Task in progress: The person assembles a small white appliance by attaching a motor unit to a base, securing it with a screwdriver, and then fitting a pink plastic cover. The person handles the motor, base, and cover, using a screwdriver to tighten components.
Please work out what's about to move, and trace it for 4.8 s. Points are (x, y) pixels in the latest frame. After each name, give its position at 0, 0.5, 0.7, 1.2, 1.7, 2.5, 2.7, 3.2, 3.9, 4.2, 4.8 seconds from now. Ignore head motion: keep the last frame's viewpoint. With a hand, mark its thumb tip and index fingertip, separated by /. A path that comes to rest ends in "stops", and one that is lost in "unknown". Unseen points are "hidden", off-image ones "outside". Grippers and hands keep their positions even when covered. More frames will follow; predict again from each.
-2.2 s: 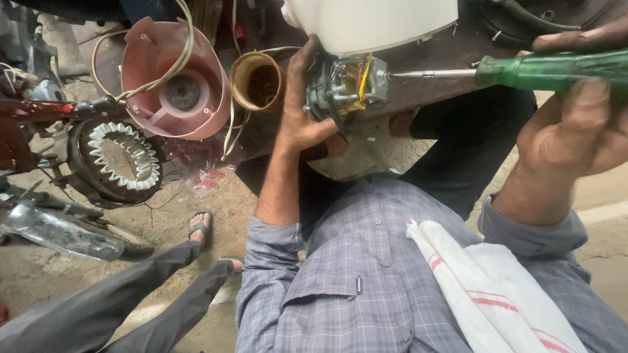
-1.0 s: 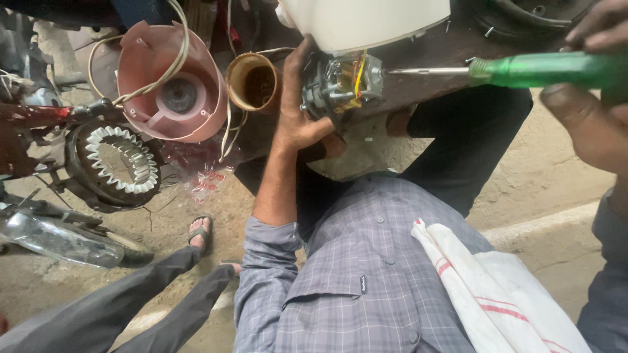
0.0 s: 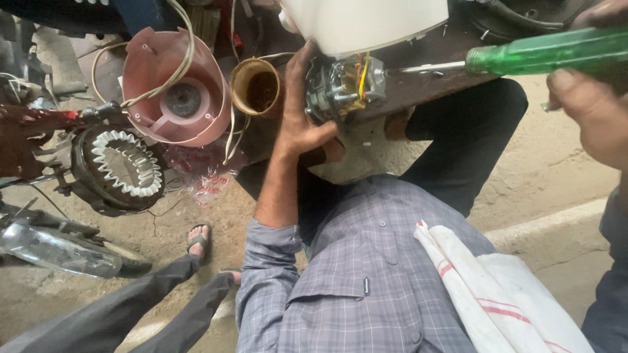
green-handled screwdriver: (510, 59) (515, 54) (510, 50) (509, 46) (505, 31) (500, 37) (501, 35) (501, 34) (501, 33) (495, 32) (494, 25)
metal electric motor: (345, 84) (348, 81) (352, 84) stops
left hand: (344, 123)/(306, 51) (337, 126)/(324, 53) (387, 104)/(378, 59) (390, 83)/(378, 76) (394, 82)/(383, 77) (397, 75)/(383, 76) stops
right hand: (573, 76)/(574, 55) (578, 58)/(562, 50) (569, 55)/(561, 46) (611, 30)/(581, 12) outside outside/(579, 8) outside/(577, 10) outside/(579, 4) outside/(582, 2) outside outside/(575, 3)

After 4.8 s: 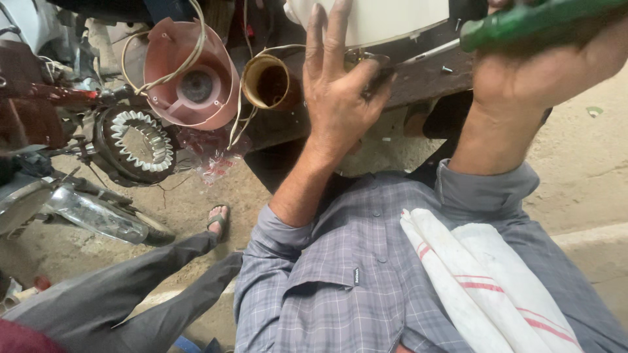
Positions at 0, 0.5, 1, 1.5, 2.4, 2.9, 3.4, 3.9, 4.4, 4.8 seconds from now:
green-handled screwdriver: (496, 28) (532, 83) (461, 80) (487, 61) (506, 57) stops
metal electric motor: (352, 76) (355, 77) (363, 72) (355, 67) (361, 64) (361, 63) (358, 58) (356, 60) (356, 63) (353, 68)
white plastic appliance base: (369, 16) (374, 16) (378, 7) (369, 8) (363, 8) (362, 7) (370, 8) (368, 12) (370, 15) (372, 21)
left hand: (394, 74)/(380, 70) (396, 75)/(383, 68) (379, 65)/(371, 54) (366, 53)/(360, 42) (359, 34)/(352, 21) (363, 36)/(356, 25) (366, 38)/(356, 28) (364, 41)/(355, 29) (366, 43)/(357, 31) (369, 46)/(358, 45)
right hand: outside/(569, 9) (540, 104)/(538, 51) (399, 107)/(420, 99) (418, 73)/(432, 54) (448, 39)/(436, 15) (437, 42)/(429, 36) (429, 42)/(433, 31) (440, 48)/(423, 45) (443, 49)/(427, 42) (435, 70)/(426, 71)

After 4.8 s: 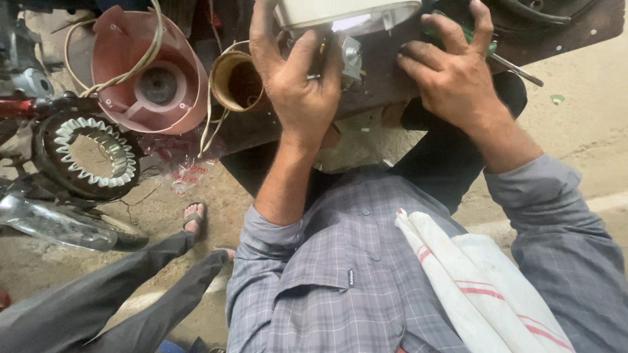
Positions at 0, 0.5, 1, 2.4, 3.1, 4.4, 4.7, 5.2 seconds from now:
white plastic appliance base: (347, 11) (346, 10) (345, 7) (343, 2) (345, 1) outside stops
left hand: (346, 39)/(334, 38) (345, 40)/(331, 39) (345, 41)/(334, 34) (345, 43)/(335, 28) (348, 42)/(336, 32) (349, 48)/(344, 34) (347, 46)/(346, 39) (355, 50)/(341, 29)
right hand: (417, 62)/(408, 62) (419, 57)/(412, 36) (420, 53)/(413, 39) (371, 55)/(398, 48) (382, 52)/(406, 36) (357, 45)/(354, 30) (348, 42)/(349, 30) (360, 35)/(354, 34)

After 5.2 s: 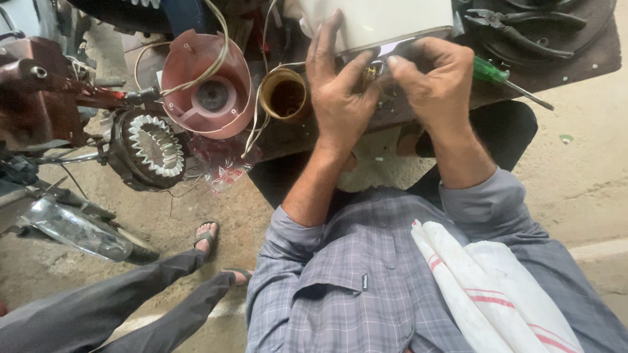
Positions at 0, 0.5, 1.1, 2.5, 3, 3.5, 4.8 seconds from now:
right hand: (395, 59)/(390, 58) (410, 75)/(408, 66) (398, 76)/(400, 66) (400, 78)/(401, 69) (401, 76)/(401, 68) (401, 83)/(405, 68) (390, 68)/(395, 74)

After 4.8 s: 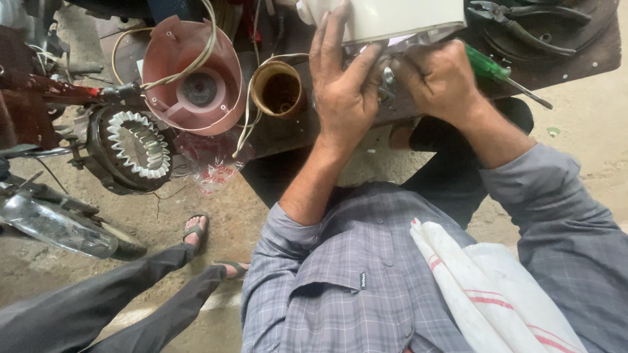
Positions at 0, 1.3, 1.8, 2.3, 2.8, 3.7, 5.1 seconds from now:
metal electric motor: (370, 78) (358, 66) (362, 62) stops
white plastic appliance base: (387, 18) (382, 37) (385, 29) (385, 16) (394, 17) (397, 14) (396, 11)
left hand: (386, 62)/(383, 47) (346, 38)/(345, 13) (346, 23)/outside (351, 35)/(354, 15) (367, 50)/(369, 29) (365, 50)/(372, 27) (364, 51)/(368, 29)
right hand: (393, 60)/(397, 66) (392, 91)/(390, 64) (386, 94)/(394, 68) (388, 83)/(391, 77) (410, 63)/(411, 47) (413, 53)/(413, 44) (407, 53)/(411, 42)

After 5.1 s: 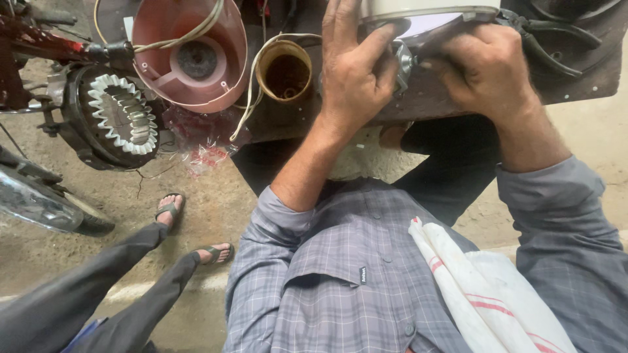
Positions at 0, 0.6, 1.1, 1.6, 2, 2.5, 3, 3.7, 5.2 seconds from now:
metal electric motor: (385, 67) (384, 66) (386, 64) (386, 67) (387, 66) (391, 71) (384, 89) (391, 93) (378, 93)
white plastic appliance base: (426, 15) (426, 14) (425, 11) (421, 13) (418, 13) (423, 17) (420, 29) (408, 34) (408, 46)
left hand: (385, 52)/(393, 29) (386, 50)/(397, 26) (386, 50)/(400, 26) (388, 50)/(399, 31) (387, 48)/(397, 35) (391, 59)/(406, 41) (407, 88)/(434, 59) (411, 118)/(438, 80) (323, 102)/(328, 110)
right hand: (429, 61)/(436, 50) (425, 58)/(433, 48) (416, 49)/(419, 56) (424, 63)/(429, 54) (426, 46)/(425, 58) (427, 64)/(425, 65) (440, 84)/(437, 77) (439, 71)/(439, 76) (434, 89)/(426, 83)

